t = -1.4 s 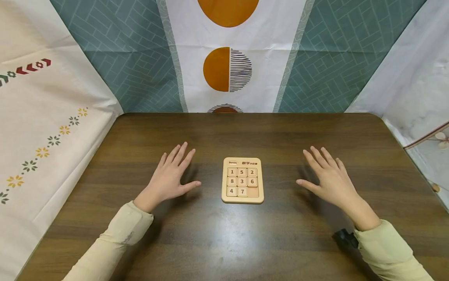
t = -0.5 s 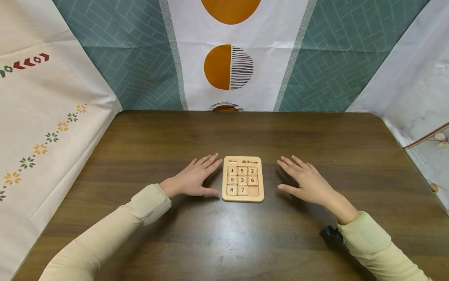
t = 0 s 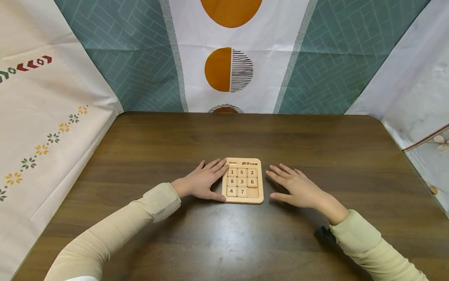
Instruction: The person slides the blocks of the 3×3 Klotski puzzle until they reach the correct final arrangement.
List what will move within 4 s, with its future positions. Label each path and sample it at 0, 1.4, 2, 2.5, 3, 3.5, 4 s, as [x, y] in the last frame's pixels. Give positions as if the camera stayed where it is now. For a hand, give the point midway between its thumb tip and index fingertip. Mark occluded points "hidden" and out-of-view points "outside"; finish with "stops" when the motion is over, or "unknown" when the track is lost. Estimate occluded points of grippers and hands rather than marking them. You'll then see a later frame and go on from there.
wooden number 6 tile: [253, 182] [252, 182] [253, 189] stops
wooden number 3 tile: [242, 182] [242, 182] [242, 182] [242, 182] [243, 181] [250, 182] [253, 182]
right hand: [267, 184] [253, 195] [254, 202] [254, 206] [244, 195] [250, 195] [254, 194]

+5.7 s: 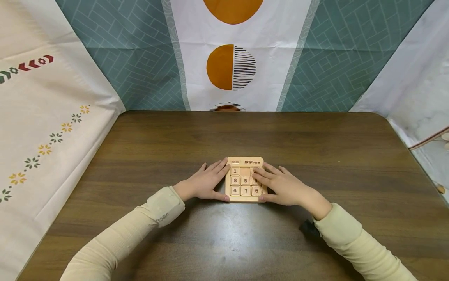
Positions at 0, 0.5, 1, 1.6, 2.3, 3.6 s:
wooden number 2 tile: [255, 171] [253, 171] [245, 171] stops
right hand: [253, 186] [253, 184] [244, 184] [254, 187] unknown

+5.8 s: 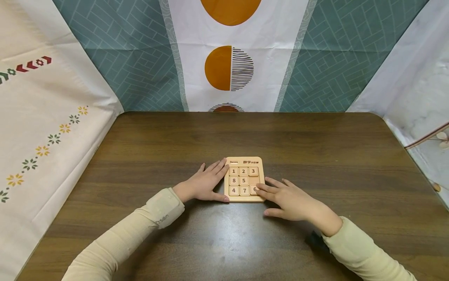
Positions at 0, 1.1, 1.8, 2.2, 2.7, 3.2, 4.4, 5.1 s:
wooden number 7 tile: [244, 190] [244, 190] [244, 190] [251, 190] [255, 190] hidden hidden hidden
wooden number 4 tile: [234, 190] [234, 190] [234, 190] [234, 190] [234, 190] [234, 190] [245, 190] hidden

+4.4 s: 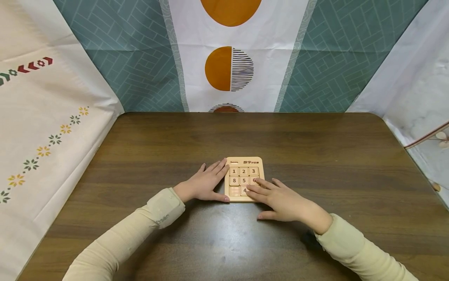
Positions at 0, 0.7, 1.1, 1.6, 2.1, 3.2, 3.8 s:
wooden number 5 tile: [244, 180] hidden hidden hidden hidden [234, 180] [234, 180]
wooden number 8 tile: [234, 180] [234, 185] [234, 188] stops

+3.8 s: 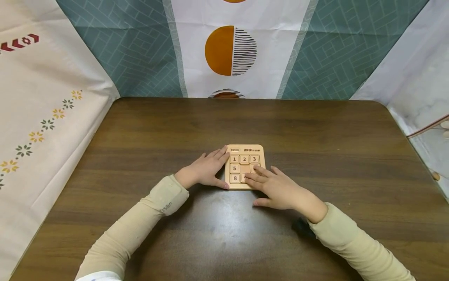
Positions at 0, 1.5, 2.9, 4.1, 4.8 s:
wooden number 4 tile: [246, 177] [245, 168] [245, 168] [245, 168] [236, 168]
wooden number 8 tile: [235, 178] hidden [246, 178] stops

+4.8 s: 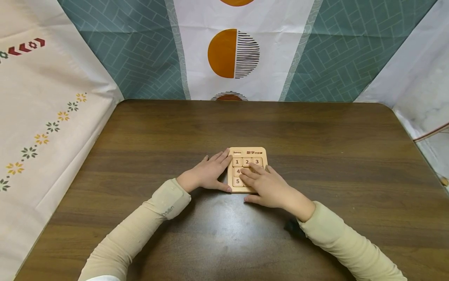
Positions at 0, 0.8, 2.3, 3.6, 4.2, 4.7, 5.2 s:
wooden number 6 tile: hidden [258, 171] [248, 171] stops
wooden number 5 tile: [238, 182] [238, 182] [238, 182] [238, 182] [242, 182] [249, 182] [249, 182]
wooden number 7 tile: hidden [259, 181] [259, 172] stops
wooden number 8 tile: [248, 181] [248, 181] [248, 181] [259, 182] hidden hidden hidden
right hand: [239, 188] [258, 184] [257, 184] [258, 195] [242, 197] [247, 195] [237, 193]

